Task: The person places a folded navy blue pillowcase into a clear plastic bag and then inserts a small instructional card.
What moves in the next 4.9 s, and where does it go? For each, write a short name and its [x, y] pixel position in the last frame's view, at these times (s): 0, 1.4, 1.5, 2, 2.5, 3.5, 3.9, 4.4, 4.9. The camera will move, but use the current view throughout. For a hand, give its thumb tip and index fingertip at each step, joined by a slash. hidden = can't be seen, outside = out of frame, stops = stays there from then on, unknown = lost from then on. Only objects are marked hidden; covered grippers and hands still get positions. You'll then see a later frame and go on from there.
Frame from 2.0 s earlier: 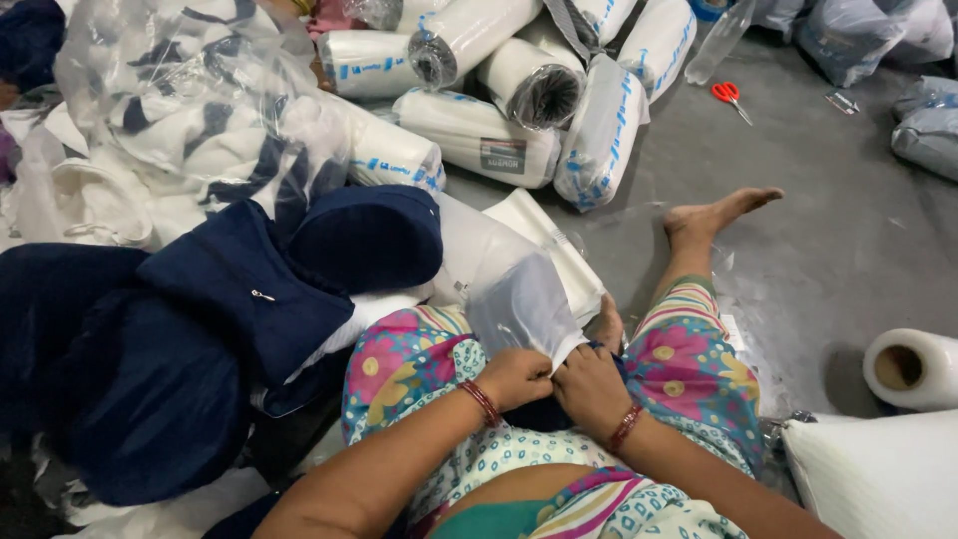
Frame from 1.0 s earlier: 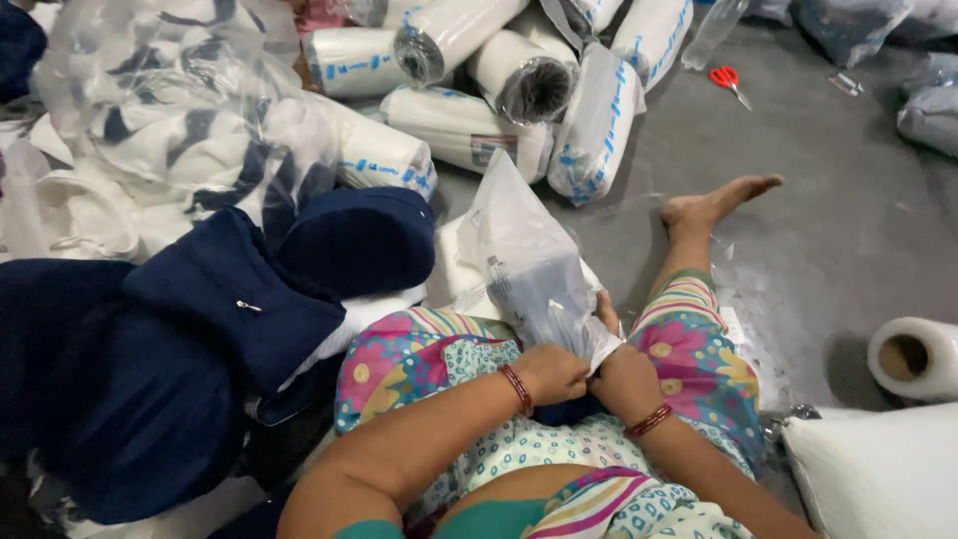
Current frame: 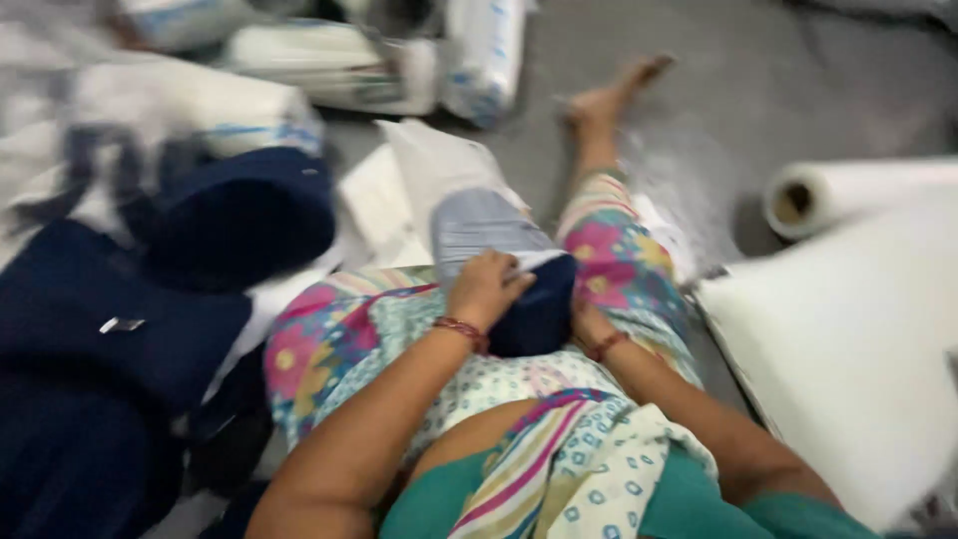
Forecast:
folded navy blue pillowcase: [506, 273] [520, 256] [517, 256] [526, 257] [535, 259] [544, 262] [546, 279] [559, 284] [565, 269]
clear plastic bag: [467, 213] [494, 200] [489, 200] [506, 185] [521, 186] [543, 179] [541, 198] [546, 196] [548, 191]
left hand: [535, 284]/[517, 276] [539, 294]/[527, 296] [542, 299]/[531, 299] [527, 287]/[508, 272] [550, 307]/[541, 302] [534, 279]/[515, 254] [499, 296]/[503, 285] [534, 288]/[532, 280] [555, 290]/[550, 283]
right hand: [577, 298]/[556, 298] [559, 332]/[549, 305] [558, 330]/[551, 308] [561, 290]/[563, 269] [567, 305]/[581, 246] [567, 245]/[571, 243] [589, 283]/[582, 271] [555, 323]/[554, 240] [581, 300]/[575, 227]

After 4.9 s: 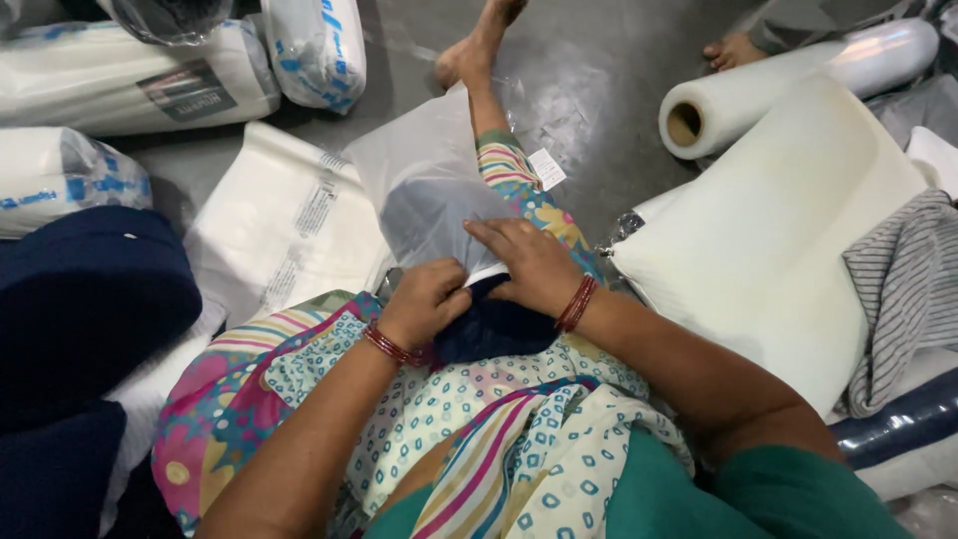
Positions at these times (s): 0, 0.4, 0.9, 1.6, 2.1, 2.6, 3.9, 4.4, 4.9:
folded navy blue pillowcase: [472, 269] [470, 250] [504, 236] [482, 232] [478, 222] [455, 275] [368, 218] [337, 266] [358, 264]
clear plastic bag: [431, 192] [440, 187] [469, 185] [451, 190] [453, 184] [433, 211] [329, 187] [325, 251] [340, 247]
left hand: [467, 294]/[460, 288] [493, 276]/[485, 279] [514, 294]/[505, 273] [519, 297]/[504, 294] [519, 297]/[506, 295] [424, 277]/[413, 265] [534, 308]/[539, 300] [413, 272]/[372, 225] [392, 283]/[393, 265]
right hand: [496, 296]/[469, 225] [509, 316]/[502, 272] [543, 332]/[528, 301] [523, 305]/[515, 270] [494, 260]/[472, 223] [483, 258]/[477, 227] [481, 251]/[470, 248] [427, 258]/[405, 259] [459, 298]/[454, 278]

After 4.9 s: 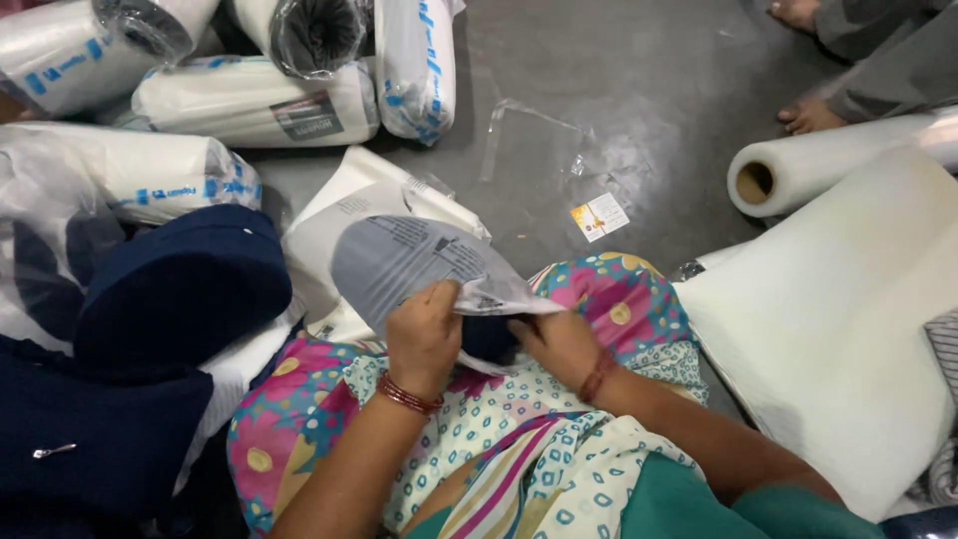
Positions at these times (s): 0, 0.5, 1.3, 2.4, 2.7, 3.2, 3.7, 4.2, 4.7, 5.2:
folded navy blue pillowcase: [422, 284] [421, 298] [413, 301] [435, 277] [428, 277] [416, 277] [419, 276] [447, 257] [465, 238] [481, 269]
clear plastic bag: [407, 266] [413, 291] [381, 289] [416, 258] [415, 263] [400, 263] [407, 255] [439, 246] [465, 238] [484, 260]
left hand: [455, 306]/[458, 289] [516, 307]/[525, 297] [582, 349]/[592, 333] [488, 296]/[496, 287] [520, 305]/[525, 297] [557, 330]/[564, 316] [583, 337]/[578, 330] [563, 321]/[561, 296] [479, 298]/[484, 250] [512, 312]/[514, 294]
right hand: [512, 326]/[508, 305] [501, 364]/[496, 314] [513, 327]/[494, 308] [526, 331]/[530, 309] [508, 349]/[499, 336] [500, 328]/[478, 295] [488, 287]/[467, 250] [481, 280]/[472, 238] [508, 297]/[503, 264] [529, 317]/[525, 290]

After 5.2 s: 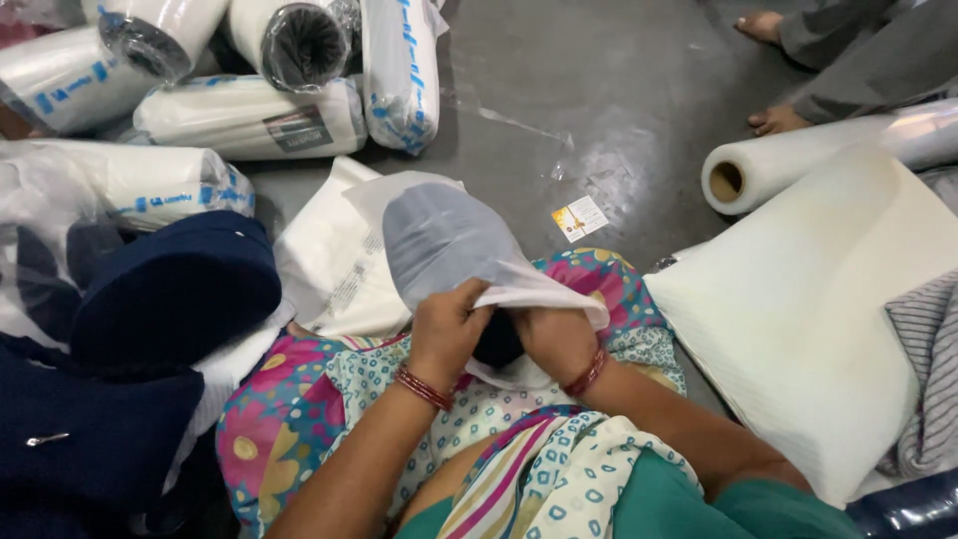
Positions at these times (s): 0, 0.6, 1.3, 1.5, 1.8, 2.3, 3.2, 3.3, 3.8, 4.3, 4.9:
folded navy blue pillowcase: [461, 266] [475, 253] [457, 248] [463, 245] [494, 224] [490, 239] [488, 228] [486, 225] [481, 218] [494, 209] [497, 246]
clear plastic bag: [464, 258] [469, 253] [447, 244] [463, 245] [502, 229] [501, 244] [492, 243] [489, 240] [484, 224] [505, 210] [519, 256]
left hand: [491, 307]/[493, 289] [552, 304]/[559, 287] [599, 335]/[591, 330] [587, 337]/[589, 324] [543, 299]/[536, 247] [503, 293]/[517, 282] [589, 293]/[593, 292] [592, 299]/[596, 298] [563, 290]/[566, 285] [468, 232]/[452, 199] [590, 264]/[593, 246]
right hand: [509, 314]/[505, 288] [523, 336]/[500, 325] [534, 275]/[494, 233] [503, 252]/[470, 215] [488, 272]/[467, 234] [521, 305]/[510, 282] [513, 288]/[503, 256] [511, 278]/[498, 244] [494, 234]/[478, 199] [525, 241]/[526, 206] [571, 319]/[566, 290]

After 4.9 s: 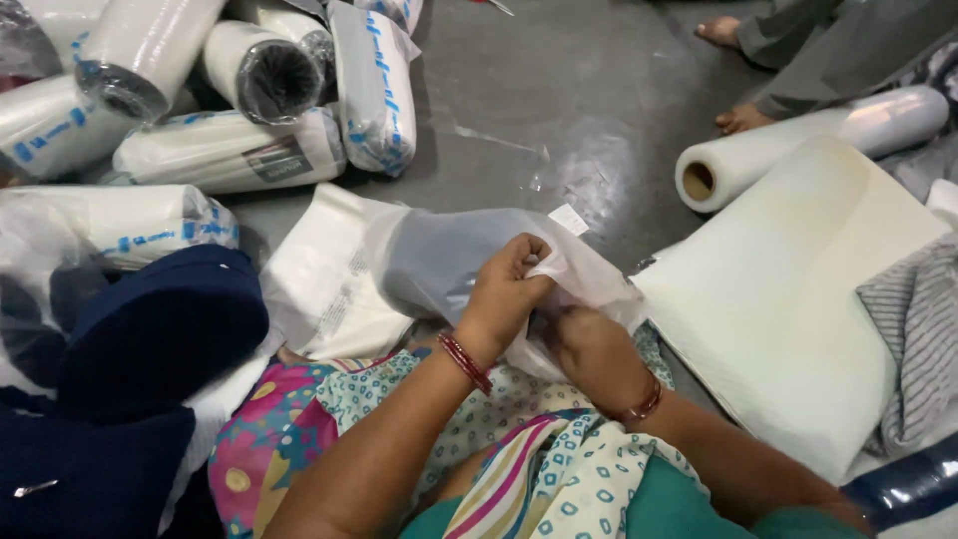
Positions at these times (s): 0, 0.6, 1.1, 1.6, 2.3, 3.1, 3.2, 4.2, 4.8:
folded navy blue pillowcase: [464, 269] [429, 278] [405, 278] [394, 283] [398, 273] [399, 295] [400, 301] [364, 303] [360, 285]
clear plastic bag: [486, 277] [443, 282] [429, 288] [416, 290] [426, 288] [422, 312] [426, 317] [400, 320] [397, 305]
left hand: [553, 278]/[555, 261] [592, 339]/[600, 326] [608, 355]/[616, 347] [583, 353]/[588, 349] [487, 335]/[451, 284] [498, 333]/[491, 333] [510, 341]/[503, 342] [437, 339]/[436, 340] [441, 339]/[440, 340]
right hand: [544, 334]/[536, 305] [525, 305]/[521, 276] [480, 329]/[460, 291] [419, 307]/[388, 300] [423, 315]/[406, 292] [447, 330]/[434, 328] [447, 336]/[433, 334] [539, 216]/[548, 201] [558, 233]/[570, 219]

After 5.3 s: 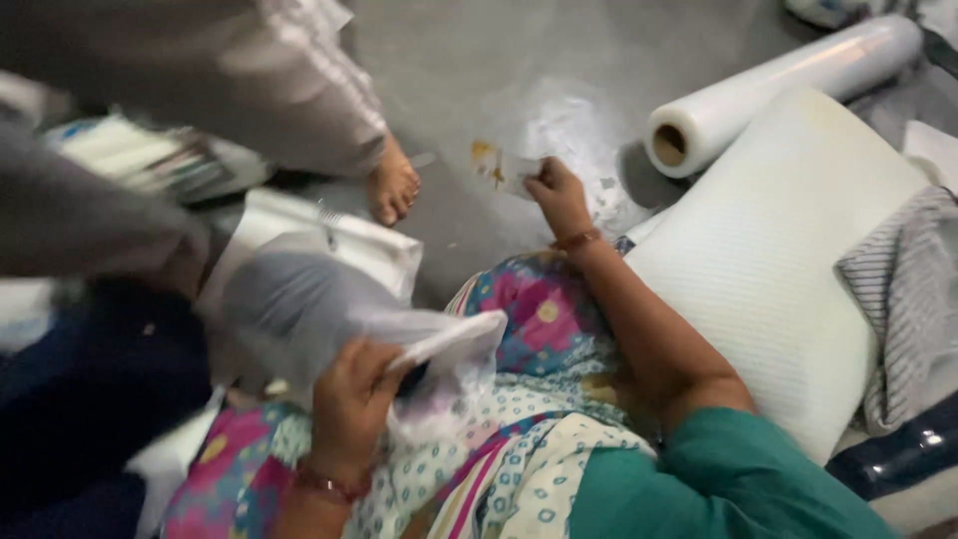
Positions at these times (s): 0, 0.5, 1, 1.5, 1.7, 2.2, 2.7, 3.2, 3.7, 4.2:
folded navy blue pillowcase: [314, 322] [317, 357] [296, 374] [297, 388] [310, 389] [329, 373] [306, 371] [325, 353] [325, 353] [313, 349]
clear plastic bag: [356, 341] [353, 363] [324, 380] [326, 393] [346, 387] [359, 378] [340, 377] [362, 360] [356, 359] [348, 349]
small instruction card: [506, 169] [491, 387] [363, 417] [354, 387] [352, 378] [347, 362] [298, 375] [310, 359] [322, 351] [324, 346]
left hand: [403, 362]/[396, 356] [363, 364]/[353, 367] [340, 394]/[330, 396] [382, 390]/[366, 389] [431, 397]/[416, 397] [433, 497]/[426, 481] [450, 497]/[446, 486] [347, 356]/[325, 328] [366, 375]/[306, 327] [368, 373]/[324, 330]
right hand: [531, 187]/[536, 176] [525, 363]/[521, 355] [410, 414]/[394, 412] [440, 372]/[413, 358] [447, 367]/[425, 347] [427, 370]/[407, 353] [361, 336]/[330, 333] [393, 331]/[362, 333] [402, 335]/[380, 336] [445, 338]/[402, 357]

